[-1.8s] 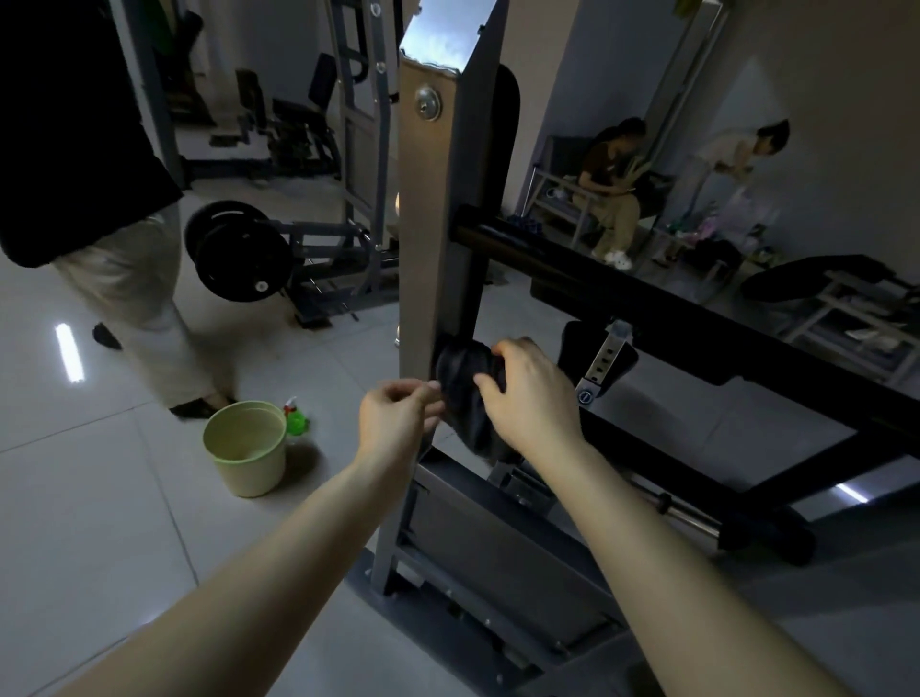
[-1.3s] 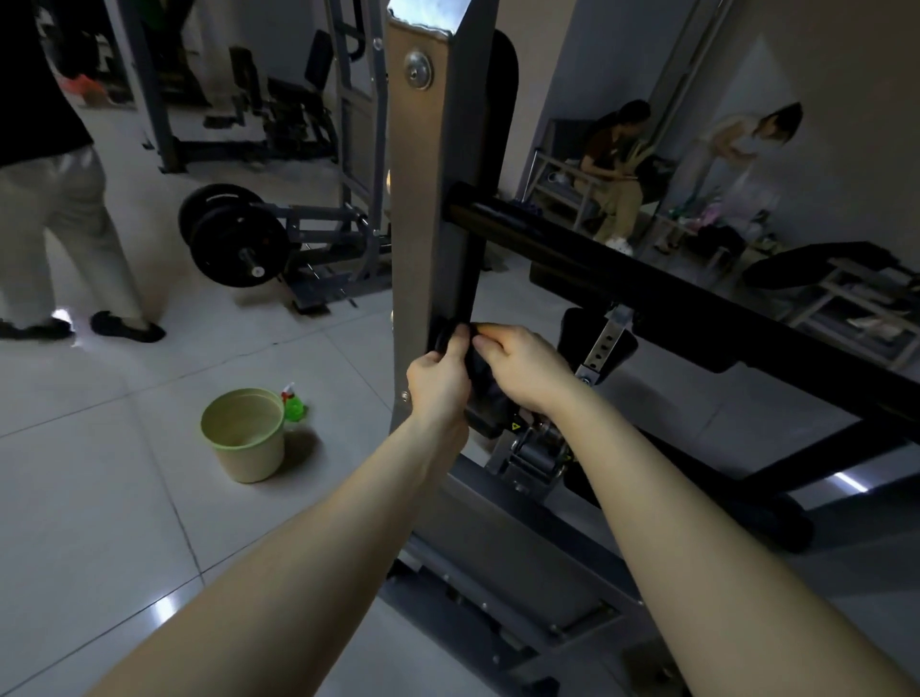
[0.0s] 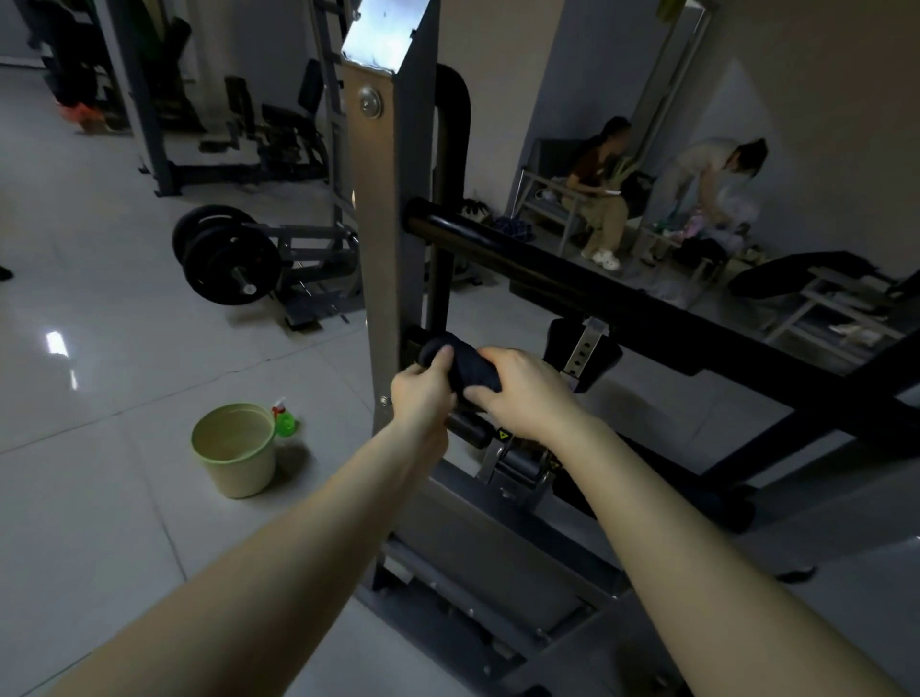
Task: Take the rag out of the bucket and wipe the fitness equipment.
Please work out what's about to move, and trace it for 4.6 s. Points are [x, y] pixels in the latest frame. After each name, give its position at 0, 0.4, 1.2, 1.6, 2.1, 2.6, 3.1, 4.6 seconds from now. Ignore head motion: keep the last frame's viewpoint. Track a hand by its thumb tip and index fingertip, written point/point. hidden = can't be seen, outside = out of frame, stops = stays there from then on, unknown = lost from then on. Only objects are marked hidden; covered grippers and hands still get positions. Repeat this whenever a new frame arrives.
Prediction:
navy and green rag: [467, 366] [499, 386] [571, 459] [554, 494] [653, 470] [683, 510] [701, 514] [664, 511]
left hand: [449, 352]/[453, 368] [526, 398]/[528, 418] [533, 447]/[528, 435] [528, 423]/[533, 429] [665, 389]/[651, 369] [713, 518]/[677, 468] [728, 471]/[665, 480] [689, 556]/[706, 542]
right hand: [469, 384]/[476, 365] [535, 414]/[540, 396] [638, 472]/[634, 466] [621, 513]/[645, 547] [678, 518]/[670, 510] [716, 560]/[721, 556] [734, 565]/[731, 556] [725, 543]/[671, 544]

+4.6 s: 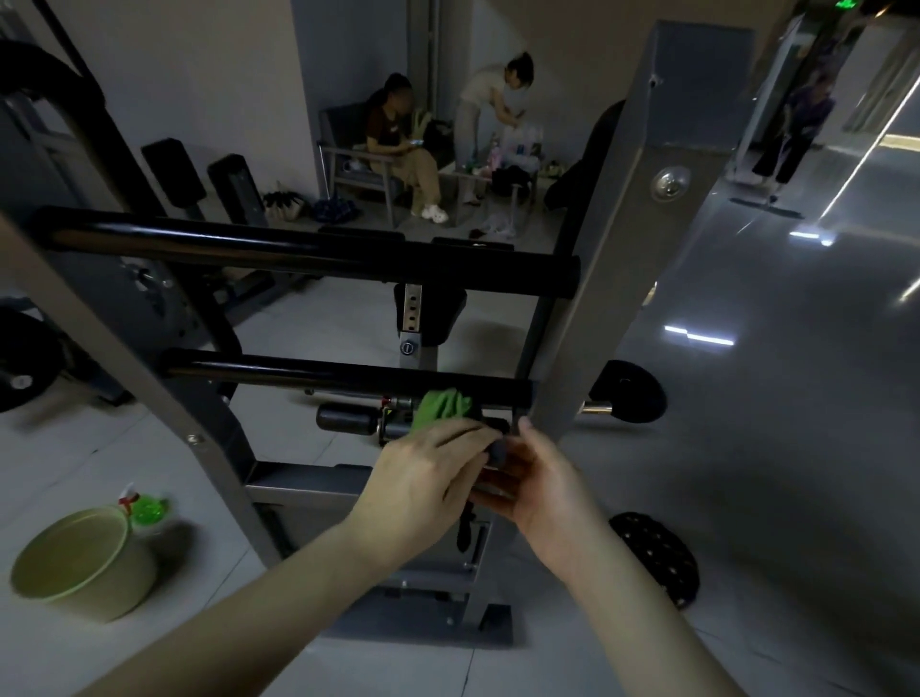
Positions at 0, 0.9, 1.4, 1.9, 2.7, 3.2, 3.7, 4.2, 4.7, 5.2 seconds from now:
navy and green rag: [453, 420] [496, 465] [438, 449] [423, 443] [421, 456] [387, 448] [433, 364] [471, 370] [443, 374] [322, 381]
left hand: [479, 447]/[494, 428] [428, 434]/[417, 429] [379, 419]/[377, 372] [363, 408]/[375, 370] [368, 401]/[381, 368] [356, 404]/[382, 369] [353, 409]/[379, 369] [358, 421]/[378, 366] [294, 436]/[304, 365] [265, 443]/[254, 362]
right hand: [514, 421]/[483, 442] [512, 449]/[499, 448] [441, 436]/[469, 413] [424, 429]/[435, 411] [428, 449]/[441, 427] [377, 444]/[380, 414] [426, 395]/[438, 347] [458, 391]/[471, 351] [456, 362]/[468, 327] [323, 363]/[318, 333]

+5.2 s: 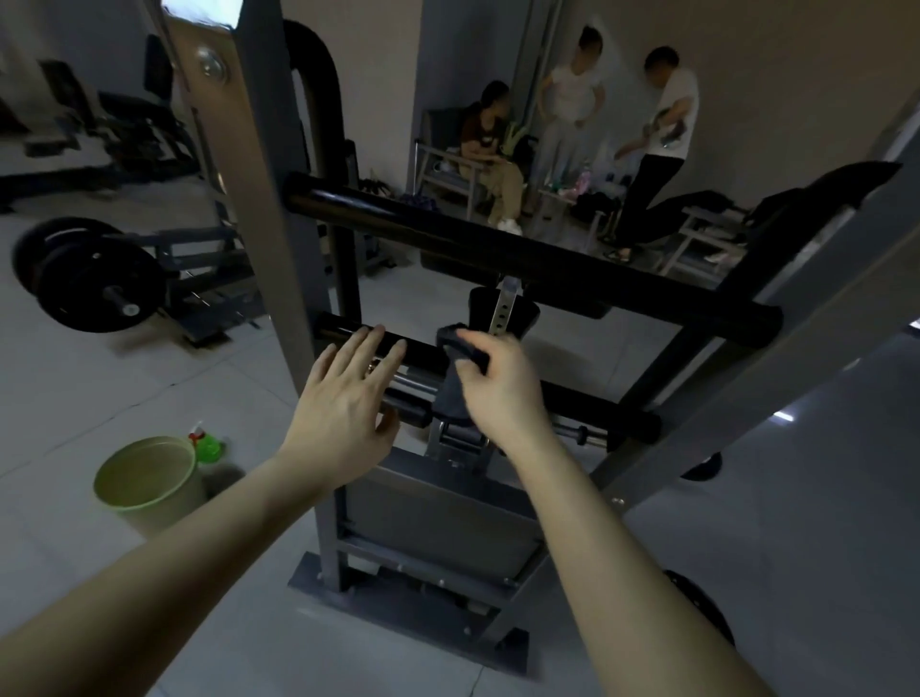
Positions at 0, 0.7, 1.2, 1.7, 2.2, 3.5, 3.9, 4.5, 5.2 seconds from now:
navy and green rag: [457, 374] [422, 378] [489, 354] [572, 463] [398, 392] [418, 329] [246, 390] outside [29, 363]
left hand: [389, 418]/[396, 342] [375, 398]/[386, 336] [370, 403]/[386, 332] [380, 403]/[386, 336] [353, 391]/[384, 341] [278, 329]/[277, 294] [205, 356]/[221, 348] outside outside
right hand: [464, 357]/[460, 327] [419, 384]/[424, 344] [469, 369]/[485, 337] [578, 462]/[595, 459] [390, 398]/[417, 377] [413, 341]/[434, 309] [234, 405]/[259, 371] [61, 377]/[47, 387] [55, 360]/[54, 354]

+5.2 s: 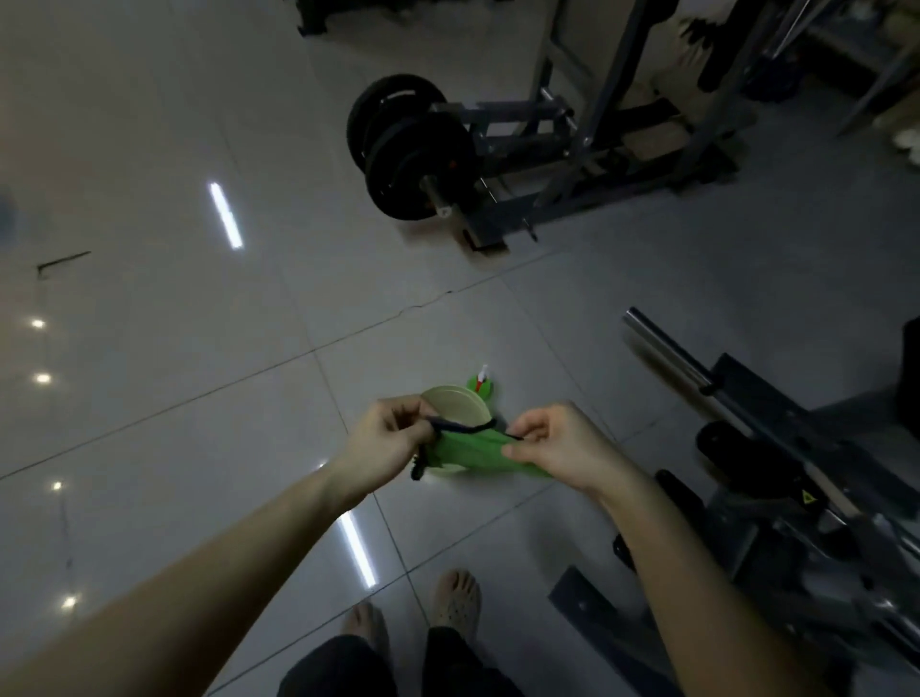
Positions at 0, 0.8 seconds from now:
navy and green rag: [471, 447] [474, 407]
left hand: [427, 431]/[436, 435] [432, 410]/[432, 413]
right hand: [502, 455]/[502, 444] [524, 404]/[517, 395]

